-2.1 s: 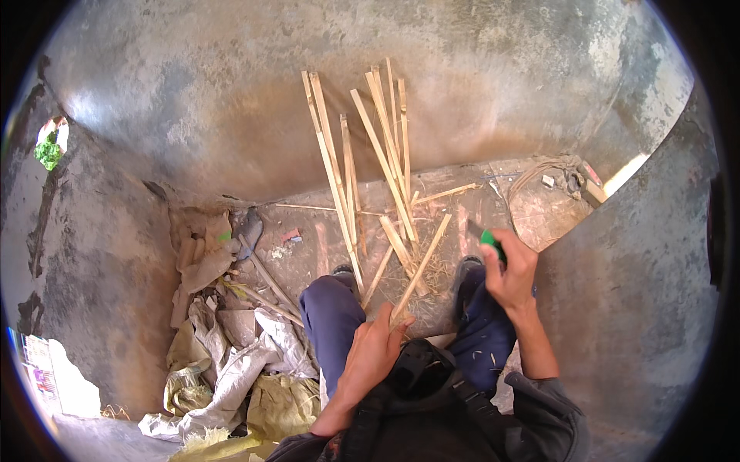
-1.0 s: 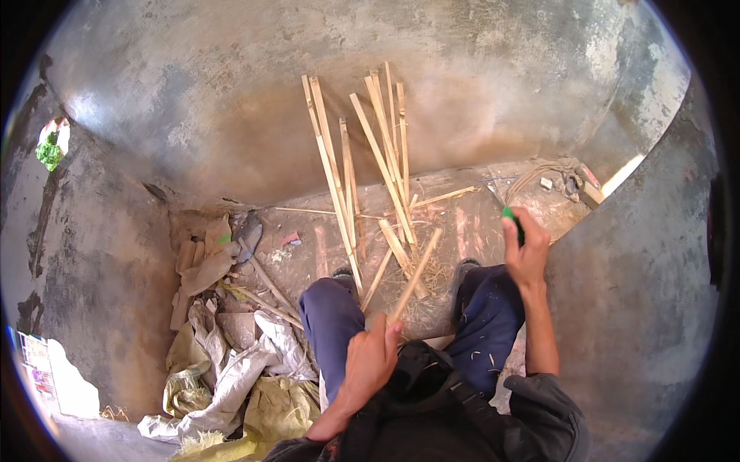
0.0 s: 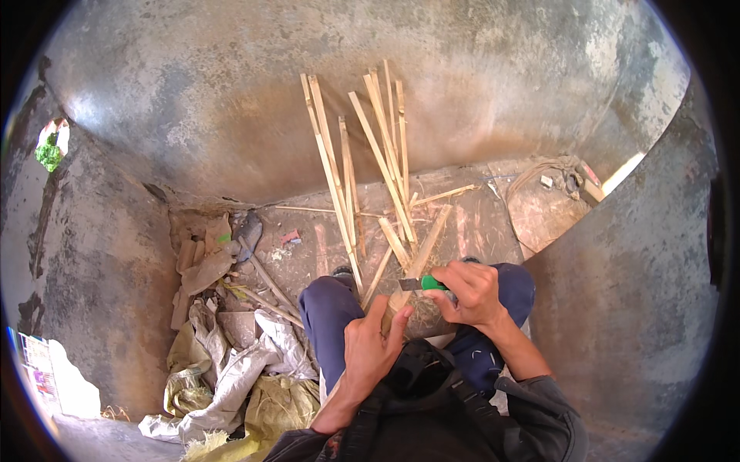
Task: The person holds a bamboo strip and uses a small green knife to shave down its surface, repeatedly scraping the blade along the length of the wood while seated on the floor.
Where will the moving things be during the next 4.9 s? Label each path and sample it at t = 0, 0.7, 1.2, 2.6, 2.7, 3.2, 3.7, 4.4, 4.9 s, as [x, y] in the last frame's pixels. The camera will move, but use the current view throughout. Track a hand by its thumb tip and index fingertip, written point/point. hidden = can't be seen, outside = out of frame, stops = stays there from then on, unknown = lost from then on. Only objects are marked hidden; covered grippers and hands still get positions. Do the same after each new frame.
tapered bamboo strip: [407, 285] [402, 285] [407, 288] [409, 293] [404, 299] [407, 302] [411, 302] [415, 293] [411, 290]
small green-handled knife: [429, 283] [430, 287] [427, 285] [432, 283] [483, 217] [467, 230] [466, 232] [475, 222] [477, 229]
left hand: [409, 308]/[392, 309] [407, 310]/[390, 307] [410, 311]/[392, 308] [405, 317]/[397, 322] [400, 323]/[392, 327] [387, 307]/[405, 344] [388, 301]/[418, 336] [405, 320]/[420, 323] [404, 318]/[418, 318]
right hand: [426, 288]/[436, 276] [423, 294]/[433, 279] [422, 292]/[433, 278] [429, 287]/[438, 272] [479, 224]/[486, 217] [460, 240]/[438, 224] [438, 249]/[436, 252] [470, 227]/[453, 232] [467, 238]/[463, 225]

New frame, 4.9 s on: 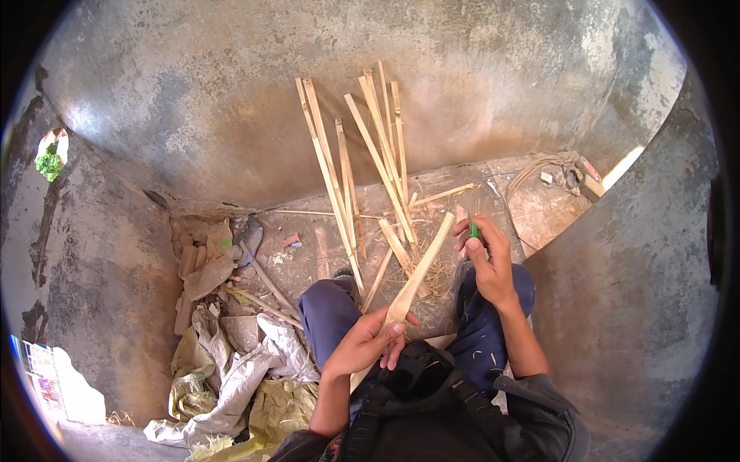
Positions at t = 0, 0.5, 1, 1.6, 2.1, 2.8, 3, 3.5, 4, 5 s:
small green-handled knife: [473, 230] [454, 274] [427, 300] [427, 295] [429, 289] [447, 269] [427, 290] [426, 286] [426, 280] [436, 282]
left hand: [401, 321]/[415, 321] [396, 322]/[411, 320] [393, 318]/[402, 315] [407, 315]/[393, 311] [403, 313]/[395, 308] [393, 315]/[391, 331] [393, 312]/[393, 333] [398, 316]/[395, 328] [392, 314]/[392, 332] [401, 321]/[381, 324]
right hand: [462, 239]/[459, 227] [441, 288]/[436, 260] [416, 309]/[425, 289] [420, 305]/[427, 283] [423, 298]/[431, 278] [440, 276]/[445, 261] [420, 300]/[426, 282] [422, 293]/[430, 276] stops

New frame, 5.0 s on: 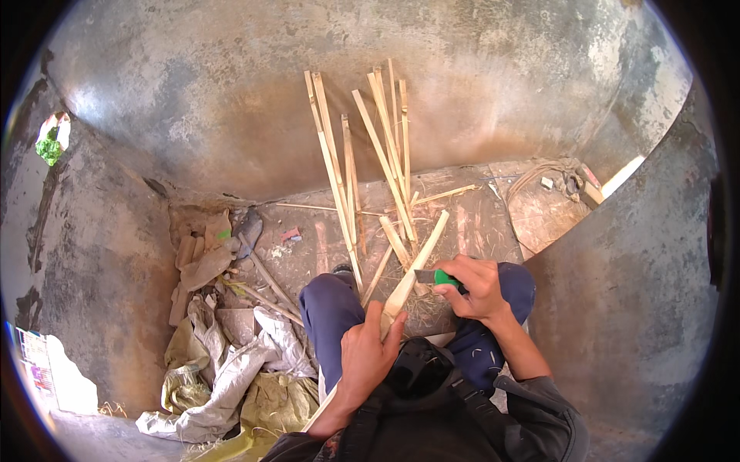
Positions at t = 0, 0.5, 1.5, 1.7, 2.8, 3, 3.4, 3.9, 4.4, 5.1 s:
tapered bamboo strip: [405, 288] [411, 291] [408, 291] [406, 318] [411, 292] [417, 323] [404, 302] [410, 296] [410, 299] [404, 299]
small green-handled knife: [442, 277] [435, 279] [440, 268] [548, 188] [438, 277] [515, 207] [458, 267] [437, 279] [441, 275] [461, 265]
left hand: [404, 316]/[384, 319] [411, 317]/[391, 318] [407, 320]/[391, 318] [399, 342]/[390, 335] [399, 324]/[393, 315] [408, 348]/[397, 334] [399, 331]/[385, 331] [407, 328]/[388, 328] [407, 332]/[391, 331] [401, 330]/[387, 331]
right hand: [431, 286]/[438, 269] [425, 288]/[436, 270] [440, 263]/[449, 250] [539, 185]/[538, 186] [428, 284]/[440, 270] [503, 211]/[504, 206] [448, 272]/[456, 258] [424, 288]/[436, 270] [430, 284]/[443, 264] [450, 270]/[456, 256]

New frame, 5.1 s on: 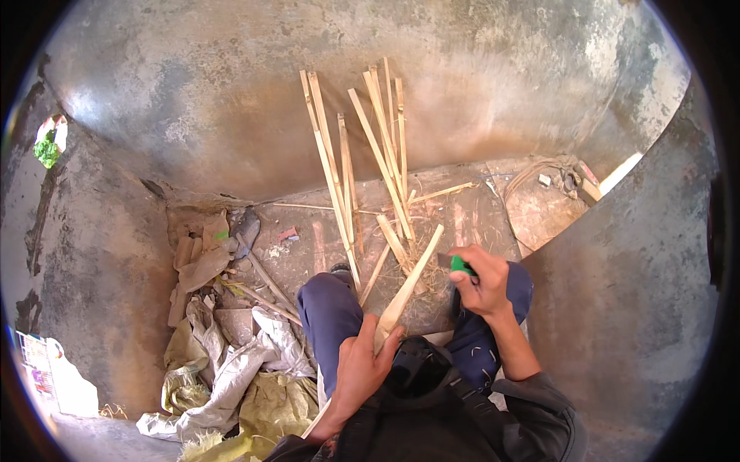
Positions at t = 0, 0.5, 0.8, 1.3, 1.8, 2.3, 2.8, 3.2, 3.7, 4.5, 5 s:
tapered bamboo strip: [401, 298] [405, 295] [406, 298] [397, 296] [402, 295] [405, 299] [404, 303] [401, 300] [402, 299] [404, 300] [408, 330]
small green-handled knife: [458, 263] [433, 276] [445, 262] [453, 268] [433, 277] [439, 273] [456, 253] [456, 244] [467, 259] [436, 276] [550, 182]
left hand: [398, 329]/[384, 331] [402, 330]/[385, 325] [402, 338]/[388, 326] [396, 332]/[379, 330] [400, 330]/[380, 330] [403, 334]/[386, 333] [399, 335]/[382, 336] [396, 340]/[382, 335] [397, 338]/[382, 335] [402, 338]/[386, 334] [400, 362]/[389, 356]
right hand: [447, 269]/[453, 254] [421, 287]/[432, 268] [446, 257]/[453, 242] [443, 272]/[450, 258] [421, 287]/[431, 267] [426, 281]/[438, 261] [441, 262]/[452, 244] [462, 235]/[473, 222] [458, 262]/[461, 248] [424, 285]/[436, 265] [536, 183]/[536, 182]

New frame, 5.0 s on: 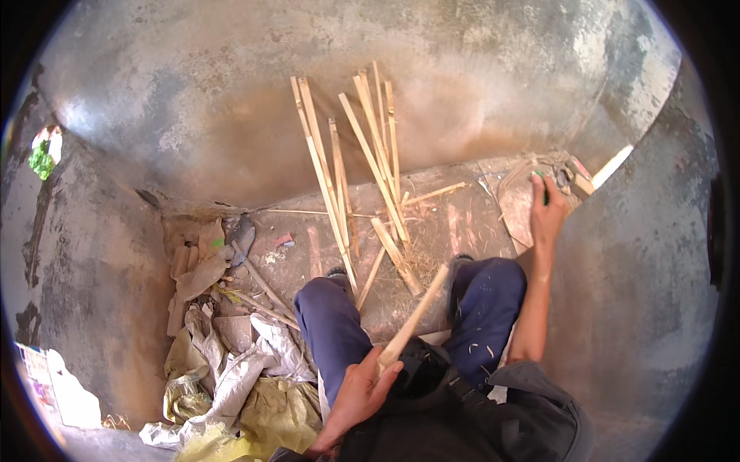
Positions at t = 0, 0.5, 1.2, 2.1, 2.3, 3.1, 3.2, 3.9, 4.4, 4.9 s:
tapered bamboo strip: [406, 330] [390, 304] [400, 305] [405, 281] [412, 283] [411, 283] [410, 284] stops
small green-handled knife: [541, 179] [454, 228] [454, 218] [440, 290] [432, 296] [432, 284] [430, 285] [437, 287] [428, 292] [428, 289]
left hand: [398, 362]/[388, 357] [371, 313]/[378, 347] [382, 313]/[398, 341] [409, 315]/[406, 303] [414, 314]/[404, 297] [413, 317]/[396, 303] [411, 318]/[396, 306] [403, 324]/[388, 311] stops
right hand: [528, 181]/[528, 180] [433, 243]/[421, 230] [432, 237]/[421, 232] [432, 298]/[438, 280] [424, 308]/[432, 288] [421, 295]/[433, 275] [420, 294]/[431, 275] [428, 294]/[436, 274] [418, 301]/[428, 280] [419, 297]/[430, 277]

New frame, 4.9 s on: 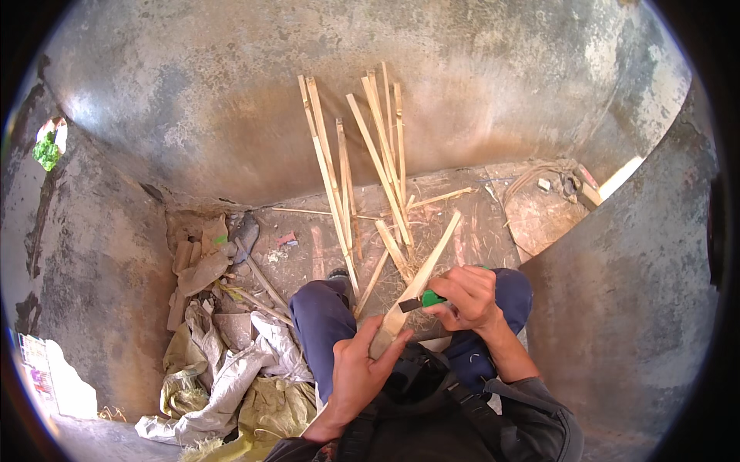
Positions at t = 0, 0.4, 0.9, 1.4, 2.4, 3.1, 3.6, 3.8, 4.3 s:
tapered bamboo strip: [408, 297] [406, 298] [404, 312] [410, 308] [406, 309] [406, 300] [407, 298] [407, 297] [401, 300]
small green-handled knife: [429, 299] [428, 299] [481, 250] [438, 296] [469, 260] [461, 261] [430, 287] [435, 281] [450, 256]
left hand: [408, 335]/[391, 321] [402, 337]/[390, 326] [403, 346]/[390, 334] [409, 344]/[393, 331] [408, 343]/[393, 334] [415, 298]/[425, 300] [415, 298]/[419, 303] [415, 299]/[420, 300] [410, 301]/[415, 306]
right hand: [419, 307]/[431, 287] [417, 308]/[430, 287] [476, 253]/[479, 244] [426, 306]/[437, 285] [446, 267]/[444, 251] [448, 273]/[454, 260] [427, 296]/[436, 278] [430, 291]/[439, 273] [445, 264]/[457, 249]

